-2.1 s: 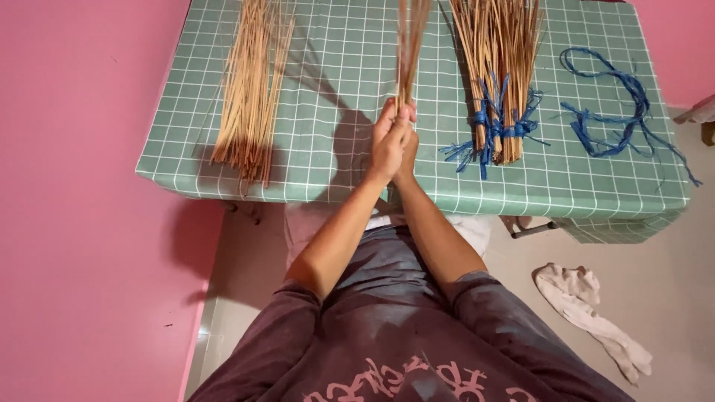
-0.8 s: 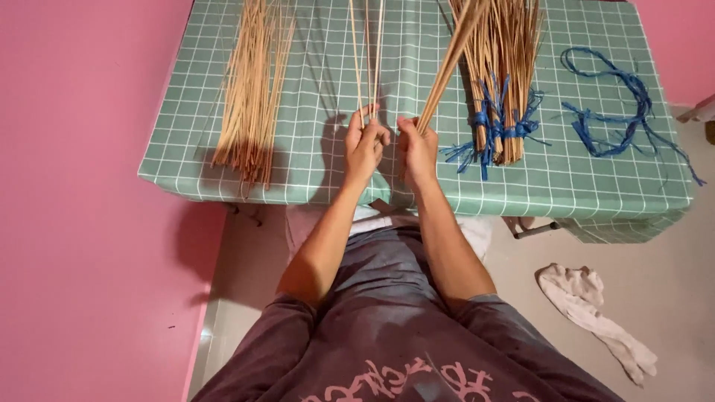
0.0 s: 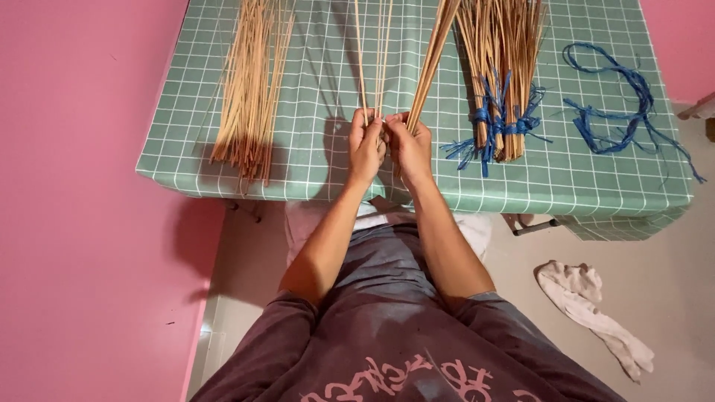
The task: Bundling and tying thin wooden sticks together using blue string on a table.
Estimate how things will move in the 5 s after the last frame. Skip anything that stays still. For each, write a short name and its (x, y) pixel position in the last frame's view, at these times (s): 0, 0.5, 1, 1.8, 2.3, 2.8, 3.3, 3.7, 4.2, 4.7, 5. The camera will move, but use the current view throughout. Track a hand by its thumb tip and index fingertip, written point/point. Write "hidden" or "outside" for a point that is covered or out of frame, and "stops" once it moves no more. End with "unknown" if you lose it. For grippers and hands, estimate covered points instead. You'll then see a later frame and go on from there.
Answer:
untied bundle of thin wooden sticks: (428, 73) (428, 71) (430, 73) (435, 73) (425, 70) (432, 70) (425, 69) (426, 71) (403, 74) (450, 71) (463, 73)
left hand: (377, 120)/(379, 119) (379, 119)/(379, 119) (380, 120)/(379, 122) (381, 122)/(378, 126) (369, 120)/(373, 128) (378, 121)/(389, 118) (375, 125)/(387, 127) (381, 119)/(393, 107) (392, 124)/(396, 104) (320, 122)/(309, 111) (280, 117)/(271, 105)
right hand: (392, 117)/(390, 121) (392, 118)/(389, 122) (393, 117)/(391, 123) (397, 112)/(394, 116) (401, 108)/(395, 116) (406, 106)/(398, 118) (407, 106)/(401, 117) (412, 103)/(401, 114) (398, 114)/(389, 126) (425, 103)/(412, 124) (432, 103)/(419, 119)

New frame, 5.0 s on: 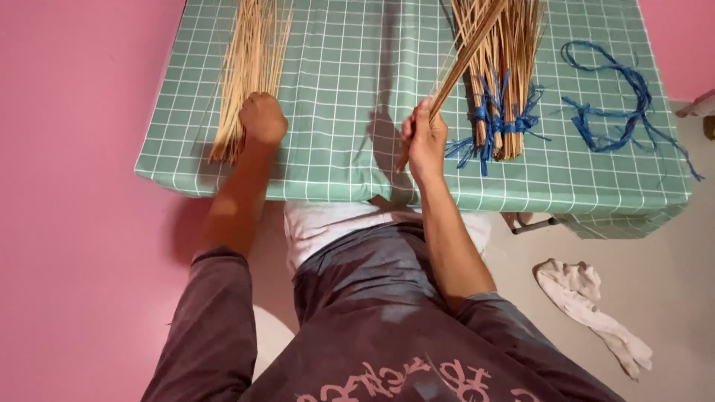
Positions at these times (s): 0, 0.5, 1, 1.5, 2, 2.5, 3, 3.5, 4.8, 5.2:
untied bundle of thin wooden sticks: (456, 73) (460, 69) (437, 67) (423, 70) (428, 69) (444, 67) (425, 70) (413, 74) (403, 80) (411, 79)
handful of thin wooden sticks: hidden (274, 72) (281, 75) (282, 77) (279, 76) (285, 64) (359, 91) (364, 96) stops
left hand: (275, 119)/(265, 106) (277, 108)/(274, 106) (279, 106)/(275, 105) (282, 104)/(275, 101) (281, 100)/(273, 97) (291, 89)/(290, 90) (372, 103)/(375, 92) (380, 110)/(382, 100) (373, 100)/(382, 89) (368, 96)/(383, 88)
right hand: (426, 102)/(413, 119) (436, 96)/(421, 113) (421, 85)/(415, 116) (402, 101)/(398, 129) (404, 102)/(404, 134) (411, 101)/(406, 135) (394, 113)/(391, 118) (384, 115)/(379, 114) (376, 124)/(376, 126) (395, 110)/(385, 108)

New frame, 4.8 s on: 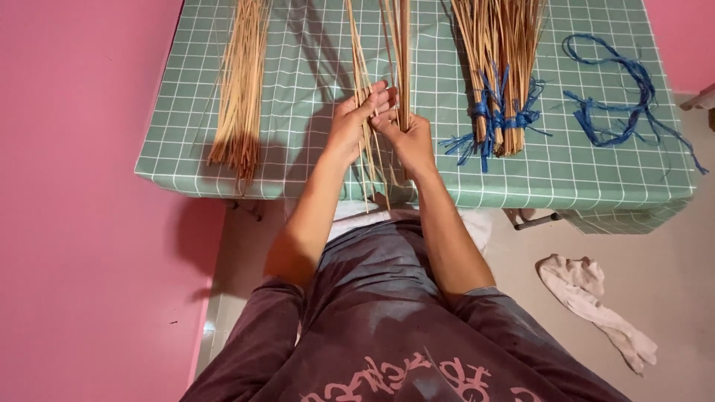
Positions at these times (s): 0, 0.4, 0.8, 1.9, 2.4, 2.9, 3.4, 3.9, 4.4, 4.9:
untied bundle of thin wooden sticks: (403, 76) (412, 76) (411, 77) (433, 78) (392, 81) (424, 78) (392, 78) (429, 78) (431, 78) (390, 77)
left hand: (373, 97)/(382, 86) (368, 93)/(383, 85) (371, 87)/(388, 80) (369, 85)/(388, 79) (371, 85)/(401, 83) (361, 79)/(384, 72) (368, 76)/(392, 73) (359, 82)/(382, 74) (357, 73)/(383, 59) (370, 72)/(390, 53)
right hand: (377, 121)/(377, 123) (396, 107)/(386, 105) (388, 112)/(383, 118) (410, 101)/(404, 105) (376, 123)/(376, 128) (401, 104)/(394, 111) (377, 120)/(372, 127) (406, 99)/(397, 110) (413, 94)/(407, 115) (370, 128)/(374, 127)

